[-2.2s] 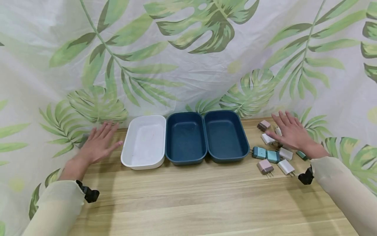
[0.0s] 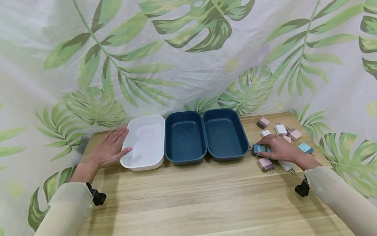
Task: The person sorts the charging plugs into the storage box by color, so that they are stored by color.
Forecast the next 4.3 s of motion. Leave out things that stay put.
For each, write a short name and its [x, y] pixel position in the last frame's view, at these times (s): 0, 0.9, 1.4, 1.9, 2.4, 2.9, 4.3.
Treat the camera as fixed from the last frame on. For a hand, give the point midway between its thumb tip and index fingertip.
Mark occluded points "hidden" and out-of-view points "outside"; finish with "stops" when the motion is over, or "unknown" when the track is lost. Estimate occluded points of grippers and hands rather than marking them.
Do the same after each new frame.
teal charging plug: [259, 150] [262, 148] [267, 142] [263, 134] [244, 132] [215, 133] [155, 136]
right hand: [249, 149] [253, 147] [258, 142] [255, 135] [235, 132] [205, 134] [148, 136]

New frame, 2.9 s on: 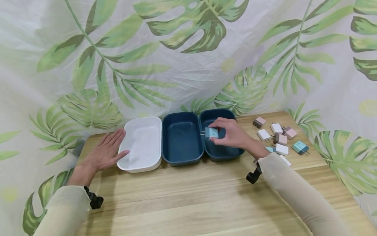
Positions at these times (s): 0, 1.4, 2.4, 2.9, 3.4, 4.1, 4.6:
teal charging plug: [211, 133] [152, 138] [152, 149] stops
right hand: [202, 134] [145, 137] [143, 138] [147, 137] [152, 138] [175, 141] [195, 141]

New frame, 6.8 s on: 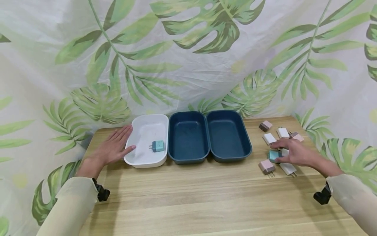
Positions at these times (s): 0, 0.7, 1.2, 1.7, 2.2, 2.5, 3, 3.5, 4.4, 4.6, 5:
teal charging plug: [274, 155] [274, 156] [274, 155] [274, 153] [272, 146] [265, 144] [246, 143] [226, 145] [189, 143] [183, 144] [172, 142]
right hand: [264, 154] [264, 156] [263, 155] [263, 152] [262, 146] [254, 144] [237, 142] [217, 144] [180, 144] [174, 144] [162, 142]

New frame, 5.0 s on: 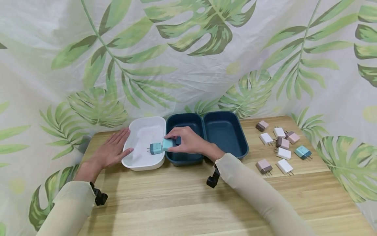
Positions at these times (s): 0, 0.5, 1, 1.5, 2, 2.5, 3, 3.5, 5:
teal charging plug: [168, 144] [156, 145] [154, 151] [151, 154] [151, 158] stops
right hand: [159, 144] [148, 146] [145, 151] [142, 153] [144, 152] [148, 152] [156, 154] [170, 156] [230, 157]

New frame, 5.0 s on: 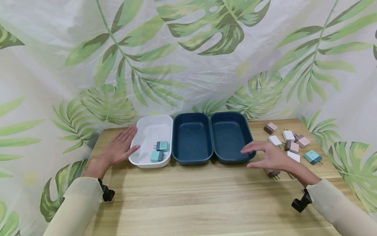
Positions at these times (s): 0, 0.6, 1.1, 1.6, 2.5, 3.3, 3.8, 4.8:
teal charging plug: [313, 157] [313, 157] [313, 157] [313, 157] [313, 158] [313, 160] [312, 160] [304, 150]
right hand: [237, 159] [260, 155] [279, 152] [293, 152] [300, 157] [299, 159] [299, 160] [292, 150]

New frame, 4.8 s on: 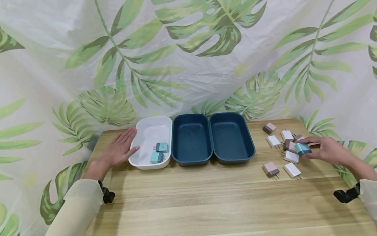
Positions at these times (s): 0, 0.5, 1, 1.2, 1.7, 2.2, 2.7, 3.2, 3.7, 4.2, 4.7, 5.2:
teal charging plug: [303, 149] [292, 144] [281, 141] [274, 140] [257, 138] [237, 139] [217, 141] [196, 141] [180, 137] [170, 132] [166, 130] [164, 131]
right hand: [290, 149] [281, 145] [270, 142] [263, 141] [247, 139] [227, 140] [207, 142] [187, 141] [170, 138] [160, 132] [155, 130] [154, 130]

